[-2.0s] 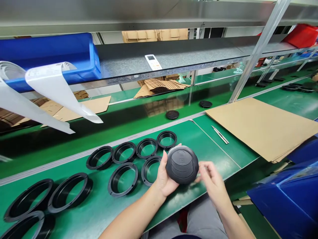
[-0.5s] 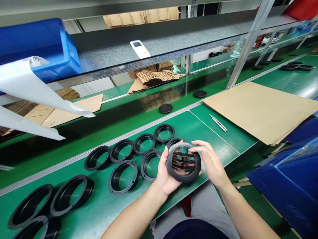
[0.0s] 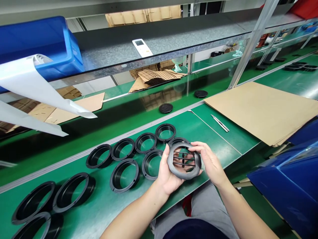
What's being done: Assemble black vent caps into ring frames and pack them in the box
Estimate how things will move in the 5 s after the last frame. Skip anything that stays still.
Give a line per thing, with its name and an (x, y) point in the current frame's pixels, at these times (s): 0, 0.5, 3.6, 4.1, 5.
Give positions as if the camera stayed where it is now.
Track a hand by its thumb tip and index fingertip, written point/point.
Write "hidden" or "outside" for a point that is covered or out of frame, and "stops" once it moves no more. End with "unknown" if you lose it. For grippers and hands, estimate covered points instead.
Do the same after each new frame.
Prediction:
black round vent cap: (184, 161) (184, 161) (170, 126) stops
black round vent cap: (166, 108) (166, 108) (168, 114) (172, 158) (175, 160)
left hand: (168, 145)/(185, 148) (169, 145)/(184, 148) (193, 167)/(198, 161) (160, 145)/(173, 141) (163, 145)/(180, 145)
right hand: (203, 150)/(191, 151) (201, 152)/(188, 151) (183, 116)/(193, 121) (188, 154)/(181, 145) (192, 148)/(178, 150)

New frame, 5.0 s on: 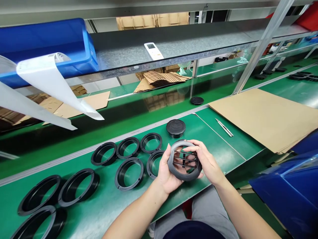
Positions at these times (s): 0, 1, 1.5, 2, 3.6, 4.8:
black round vent cap: (185, 160) (183, 158) (188, 167) (175, 151) (177, 147) (177, 147)
black round vent cap: hidden hidden hidden hidden (202, 125) (183, 157)
left hand: (170, 145)/(187, 146) (170, 144)/(186, 148) (182, 158)/(201, 162) (219, 215)/(224, 214) (195, 167)/(196, 161) (168, 147)/(175, 141)
right hand: (200, 149)/(185, 151) (202, 159)/(187, 151) (193, 178)/(190, 148) (176, 162)/(177, 141) (213, 119)/(212, 120) (194, 142)/(189, 134)

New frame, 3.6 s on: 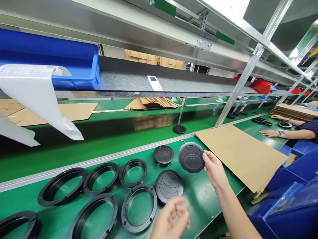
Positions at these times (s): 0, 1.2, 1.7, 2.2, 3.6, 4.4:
black round vent cap: (192, 157) (173, 199) (166, 187) (169, 191) (163, 191) (180, 228)
left hand: (184, 213)/(185, 203) (157, 184)/(164, 175) unknown
right hand: (203, 153)/(201, 153) (186, 179)/(180, 168) (171, 194)/(177, 170) (168, 203)/(163, 184) (181, 185)/(174, 175) (176, 189)/(170, 189)

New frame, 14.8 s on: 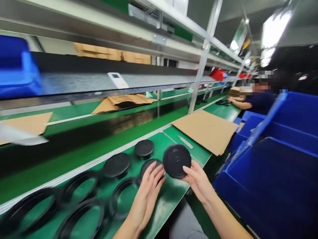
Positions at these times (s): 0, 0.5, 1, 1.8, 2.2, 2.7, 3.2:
black round vent cap: (177, 161) (146, 187) (147, 188) (150, 191) stops
left hand: (153, 178)/(156, 165) (128, 177)/(140, 165) (131, 176)/(142, 167) (134, 175)/(150, 169) stops
right hand: (184, 168)/(181, 164) (161, 185)/(157, 187) (162, 178)/(162, 176) (162, 181)/(154, 176) (160, 184)/(152, 177) (162, 176)/(154, 177) (162, 175)/(154, 174)

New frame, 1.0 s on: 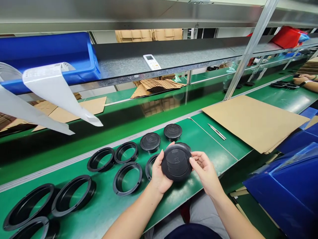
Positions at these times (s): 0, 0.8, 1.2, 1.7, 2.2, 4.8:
black round vent cap: (177, 163) (180, 166) (178, 166) (180, 167) (179, 166) (156, 167)
left hand: (164, 150)/(172, 144) (165, 149)/(179, 148) (165, 149)/(178, 147) (166, 148)/(180, 147) (165, 148)/(179, 148) (178, 198)/(181, 184)
right hand: (191, 158)/(191, 156) (192, 161)/(184, 154) (190, 163)/(182, 154) (192, 156)/(184, 155) (192, 155)/(184, 153) (166, 158)/(166, 145)

